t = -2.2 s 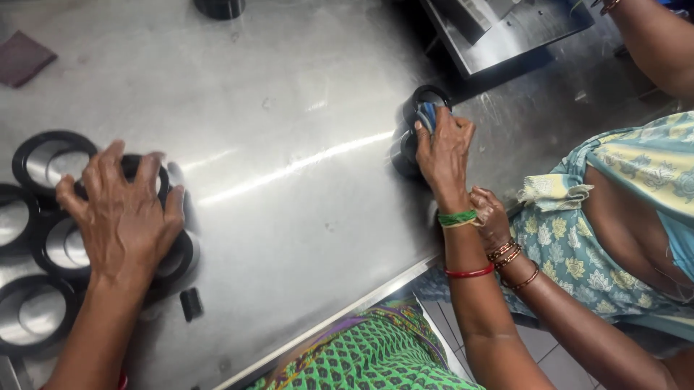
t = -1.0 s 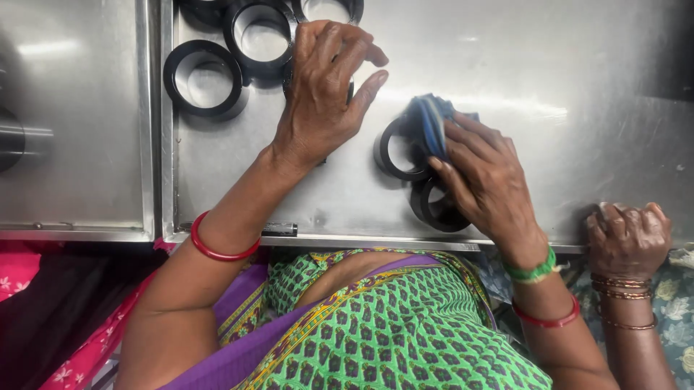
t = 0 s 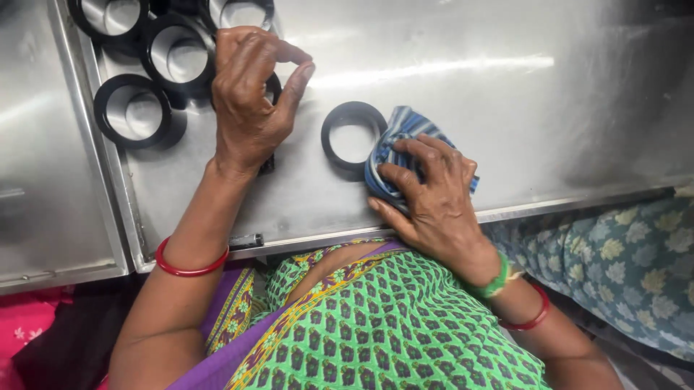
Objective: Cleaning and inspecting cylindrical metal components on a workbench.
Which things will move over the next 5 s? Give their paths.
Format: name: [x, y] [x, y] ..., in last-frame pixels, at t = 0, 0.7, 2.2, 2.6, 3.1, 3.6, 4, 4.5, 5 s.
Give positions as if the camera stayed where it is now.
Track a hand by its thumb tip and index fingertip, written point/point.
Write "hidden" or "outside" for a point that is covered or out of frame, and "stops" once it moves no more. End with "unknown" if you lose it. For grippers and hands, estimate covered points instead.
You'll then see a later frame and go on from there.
blue striped cloth: [399, 146] [457, 116] [367, 124] [458, 120] [415, 129] [451, 111] [454, 126] [485, 120] [421, 157]
black metal ring: [354, 136] [334, 102] [343, 146] [360, 132] [400, 167] [436, 150] [436, 144] [401, 118] [308, 46]
left hand: [313, 66]/[300, 64] [355, 152]/[358, 120] [330, 78]/[360, 98] [323, 88]/[342, 106] [364, 101]/[390, 121] [382, 89]/[421, 102] [391, 76]/[423, 100] [389, 76]/[406, 84] [320, 86]/[305, 66]
right hand: [374, 207]/[384, 171] [454, 117]/[476, 102] [354, 178]/[363, 144] [447, 125]/[459, 108] [459, 99]/[423, 148] [512, 87]/[459, 115] [505, 78]/[460, 115] [495, 86]/[506, 91] [418, 182]/[420, 147]

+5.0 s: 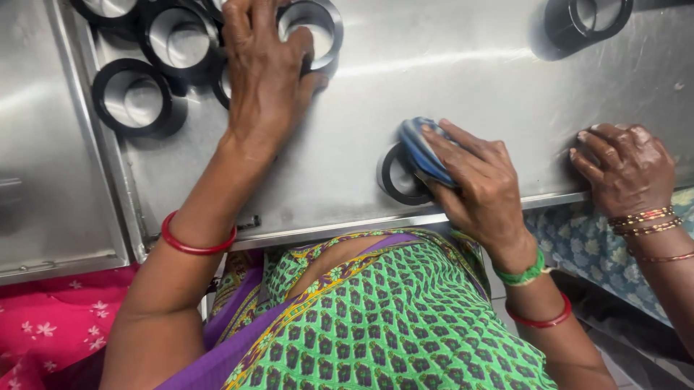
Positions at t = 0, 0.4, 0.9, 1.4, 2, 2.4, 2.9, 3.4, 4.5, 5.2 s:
blue striped cloth: [425, 148] [454, 207] [390, 141] [425, 133] [431, 139] [434, 128] [438, 147] [427, 107] [399, 176] [428, 136]
black metal ring: [308, 35] [288, 30] stops
black metal ring: [410, 173] [402, 164] [392, 174] [400, 169] [412, 177] [430, 160] [421, 123] [413, 137] [373, 139] [384, 149]
left hand: [322, 77]/[306, 56] [400, 204]/[394, 169] [401, 135]/[409, 149] [380, 102]/[395, 125] [395, 91]/[415, 109] [413, 89]/[424, 101] [373, 73]/[414, 85] [393, 75]/[411, 97] [352, 86]/[388, 94] [386, 113]/[408, 123]
right hand: [422, 175]/[423, 138] [447, 221]/[455, 211] [386, 180]/[409, 133] [437, 115]/[414, 138] [476, 98]/[418, 144] [474, 99]/[437, 136] [500, 103]/[449, 95] [455, 84]/[427, 112] [399, 190]/[403, 173] [411, 148]/[419, 114]

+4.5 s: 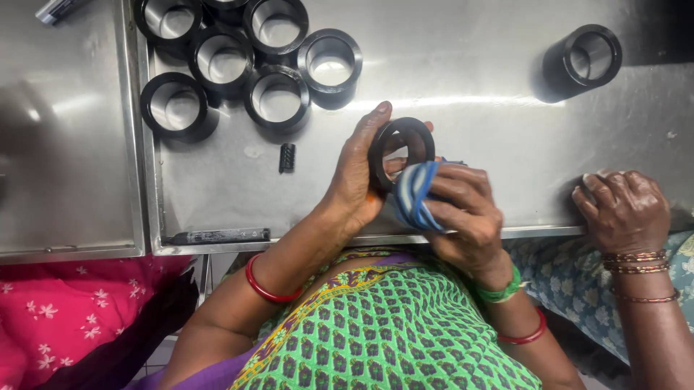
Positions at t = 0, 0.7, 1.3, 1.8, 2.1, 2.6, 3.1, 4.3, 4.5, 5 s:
blue striped cloth: [418, 193] [448, 157] [481, 149] [495, 143] [567, 73] [464, 112] [452, 124] [455, 200] [510, 162] [478, 110]
black metal ring: [401, 155] [412, 164] [450, 130] outside outside outside stops
black metal ring: [584, 60] [584, 60] [584, 60] [584, 60] [607, 6] [489, 75] [415, 115] [414, 123] [417, 118] [447, 148]
left hand: [381, 104]/[413, 114] [414, 131]/[432, 143] [470, 153]/[448, 129] outside outside outside [402, 168]/[418, 70] [412, 172]/[413, 150] [428, 158]/[418, 142] [417, 100]/[430, 131]
right hand: [416, 206]/[422, 190] [431, 166]/[441, 136] [462, 137]/[474, 114] [506, 118]/[513, 109] [556, 61]/[575, 46] [452, 125]/[465, 108] [435, 155]/[443, 123] [472, 176]/[468, 192] [512, 152]/[511, 144] [507, 80]/[487, 86]

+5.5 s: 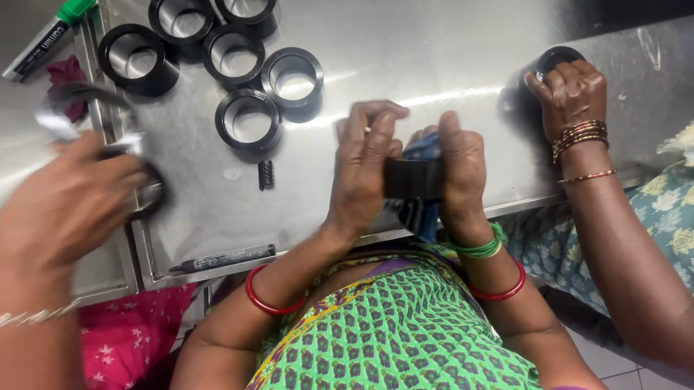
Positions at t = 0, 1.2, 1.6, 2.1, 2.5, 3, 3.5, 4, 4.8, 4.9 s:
blue striped cloth: [421, 200] [432, 185] [441, 157] [491, 149] [507, 157] [479, 172] [378, 151] [440, 174] stops
black metal ring: [413, 179] [429, 140] [416, 138] [366, 157] [353, 186] [359, 162] [359, 175] [361, 166] [369, 158] [370, 157]
left hand: [381, 122]/[405, 121] [390, 77]/[431, 97] [370, 69]/[411, 93] [316, 99]/[397, 108] [300, 101]/[418, 141] [300, 100]/[396, 118] [341, 117]/[386, 129] [316, 117]/[391, 126] [353, 131]/[381, 121] [361, 132]/[380, 120]
right hand: [453, 120]/[423, 167] [539, 75]/[530, 82] [545, 84]/[536, 90] [552, 89]/[549, 92] [548, 100]/[530, 81] [553, 129]/[517, 129] [552, 90]/[545, 100] [458, 151]/[443, 153] [476, 142]/[453, 146] [475, 141]/[452, 145]

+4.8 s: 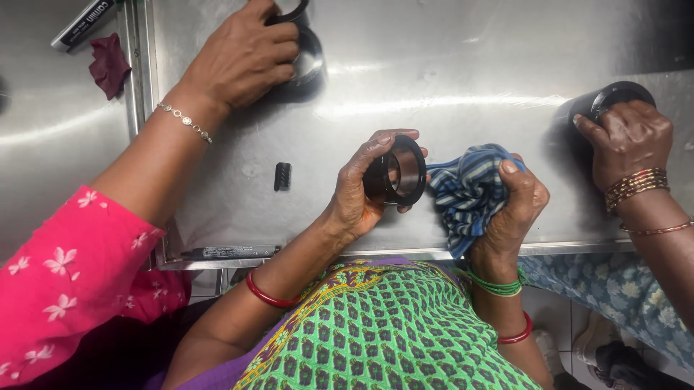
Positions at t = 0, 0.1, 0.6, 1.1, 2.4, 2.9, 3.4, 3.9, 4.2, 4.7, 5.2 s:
blue striped cloth: [471, 195] [470, 195] [464, 199] [465, 200] [483, 205] [464, 192] [468, 174] [442, 182] [443, 179] [416, 195] [390, 192]
black metal ring: [396, 170] [396, 169] [390, 170] [306, 105] hidden hidden hidden hidden hidden hidden hidden
left hand: [382, 139]/[411, 131] [390, 141]/[411, 130] [406, 198]/[399, 118] [326, 137]/[300, 72] unknown
right hand: [510, 166]/[484, 166] [509, 165]/[483, 165] [507, 167]/[478, 164] [513, 167]/[486, 163] [481, 158]/[452, 170] [452, 154]/[437, 153] [468, 141]/[448, 150] [449, 150]/[451, 167] [451, 148]/[452, 163] [427, 159]/[429, 168] [386, 154]/[410, 141]

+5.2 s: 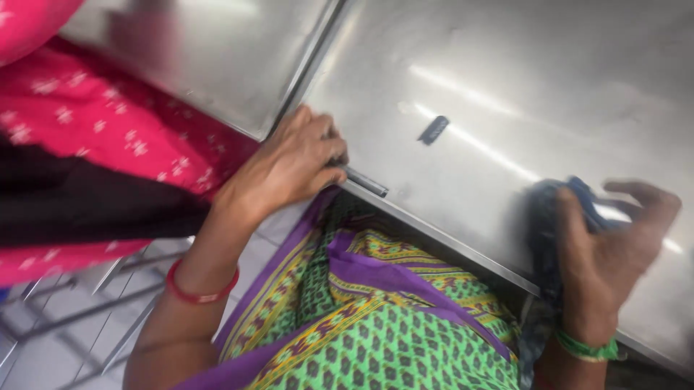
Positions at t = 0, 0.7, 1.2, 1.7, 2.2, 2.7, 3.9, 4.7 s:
blue striped cloth: [558, 227] [568, 181] [568, 181] [568, 181] [568, 181] [568, 181] [640, 266] [628, 248]
black marker pen: [360, 179] [392, 106] [438, 124] [461, 156] [467, 162] [472, 163] [466, 227] [466, 227]
black marker cap: [434, 130] [486, 131] [517, 186] [533, 210] [513, 213] [509, 210] [538, 258] [538, 258]
left hand: [343, 179]/[339, 158] [404, 126]/[409, 109] [449, 140]/[456, 115] [484, 176]/[496, 155] [461, 51]/[453, 140] [494, 88]/[455, 150] [529, 159]/[519, 141] [607, 213]/[572, 211]
right hand: [568, 187]/[602, 189] [479, 151]/[475, 127] [510, 202]/[522, 181] [515, 216]/[529, 190] [491, 214]/[503, 198] [518, 221]/[491, 223] [636, 263]/[635, 255] [678, 287]/[631, 259]

